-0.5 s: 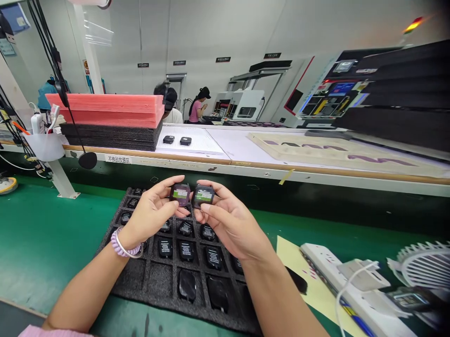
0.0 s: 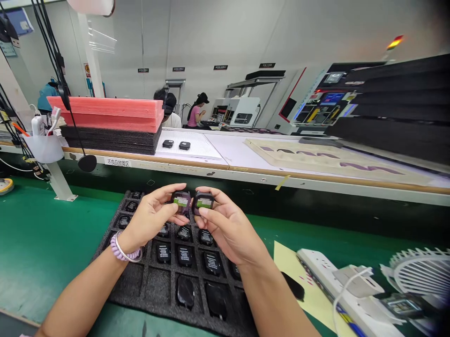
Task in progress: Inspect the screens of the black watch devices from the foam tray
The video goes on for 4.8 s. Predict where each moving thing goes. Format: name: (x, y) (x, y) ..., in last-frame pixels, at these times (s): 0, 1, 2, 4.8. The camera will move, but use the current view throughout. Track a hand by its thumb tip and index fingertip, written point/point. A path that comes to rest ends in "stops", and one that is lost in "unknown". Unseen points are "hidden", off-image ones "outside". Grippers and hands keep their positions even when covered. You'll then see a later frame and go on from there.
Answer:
black smartwatch body: (181, 200) (163, 188) (166, 188) (126, 175)
left hand: (183, 205)/(186, 185) (168, 198)/(164, 170) (172, 199)/(169, 175) (127, 174)/(124, 155)
right hand: (196, 207)/(197, 191) (205, 201)/(205, 179) (206, 206)/(205, 181) (218, 196)/(211, 189)

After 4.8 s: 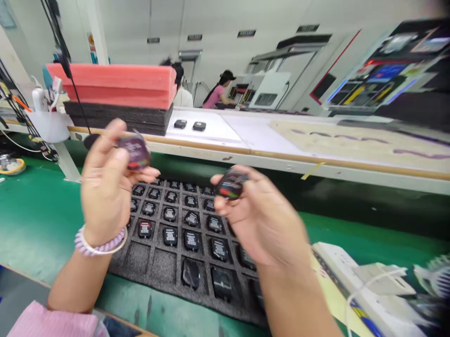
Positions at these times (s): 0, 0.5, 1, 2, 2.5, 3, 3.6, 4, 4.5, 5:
black smartwatch body: (134, 152) (155, 199) (114, 248) (110, 251) hidden hidden hidden hidden hidden hidden
black smartwatch body: (231, 184) (185, 200) (141, 254) stops
black smartwatch body: (191, 272) (191, 272) (194, 275) (204, 282) (166, 184) (175, 180) stops
black smartwatch body: (222, 283) (222, 283) (222, 283) (226, 291) (213, 242) (199, 190) (200, 189) (203, 190) (205, 191) (207, 191)
left hand: (134, 151)/(130, 129) (164, 212)/(160, 181) (113, 260)/(122, 237) (214, 302)/(208, 282) (188, 183)/(174, 187) (189, 191)/(180, 170) (182, 188)/(181, 164) stops
right hand: (242, 179)/(231, 172) (181, 214)/(183, 181) (139, 267)/(136, 245) (215, 284)/(218, 284) unknown

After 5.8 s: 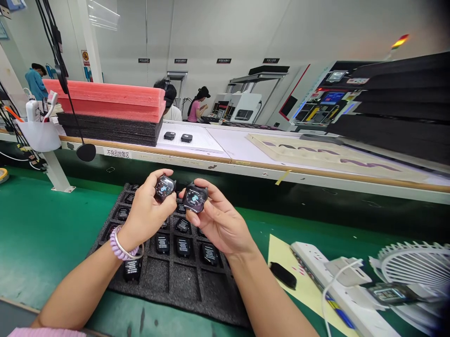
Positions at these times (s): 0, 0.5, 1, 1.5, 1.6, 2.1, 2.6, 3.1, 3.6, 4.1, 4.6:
black smartwatch body: (165, 187) (165, 187) (165, 187) (167, 184) (171, 187) (173, 189) (177, 192) (176, 192) (178, 192) (180, 195) (179, 196)
left hand: (173, 195)/(172, 175) (173, 196)/(172, 173) (174, 195)/(172, 173) (171, 184)/(168, 169) (171, 183)/(172, 171) (175, 190)/(176, 177) (178, 197)/(180, 184) (180, 196)/(180, 184) (179, 202)/(182, 182) (179, 195)/(184, 185) (180, 197)/(183, 185)
right hand: (204, 201)/(197, 183) (204, 202)/(196, 184) (203, 202)/(194, 183) (197, 190)/(190, 181) (198, 189)/(192, 181) (195, 196)/(194, 180) (194, 195)/(193, 182) (193, 199)/(191, 182) (192, 204)/(193, 182) (195, 193)/(195, 184) (192, 199)/(193, 184)

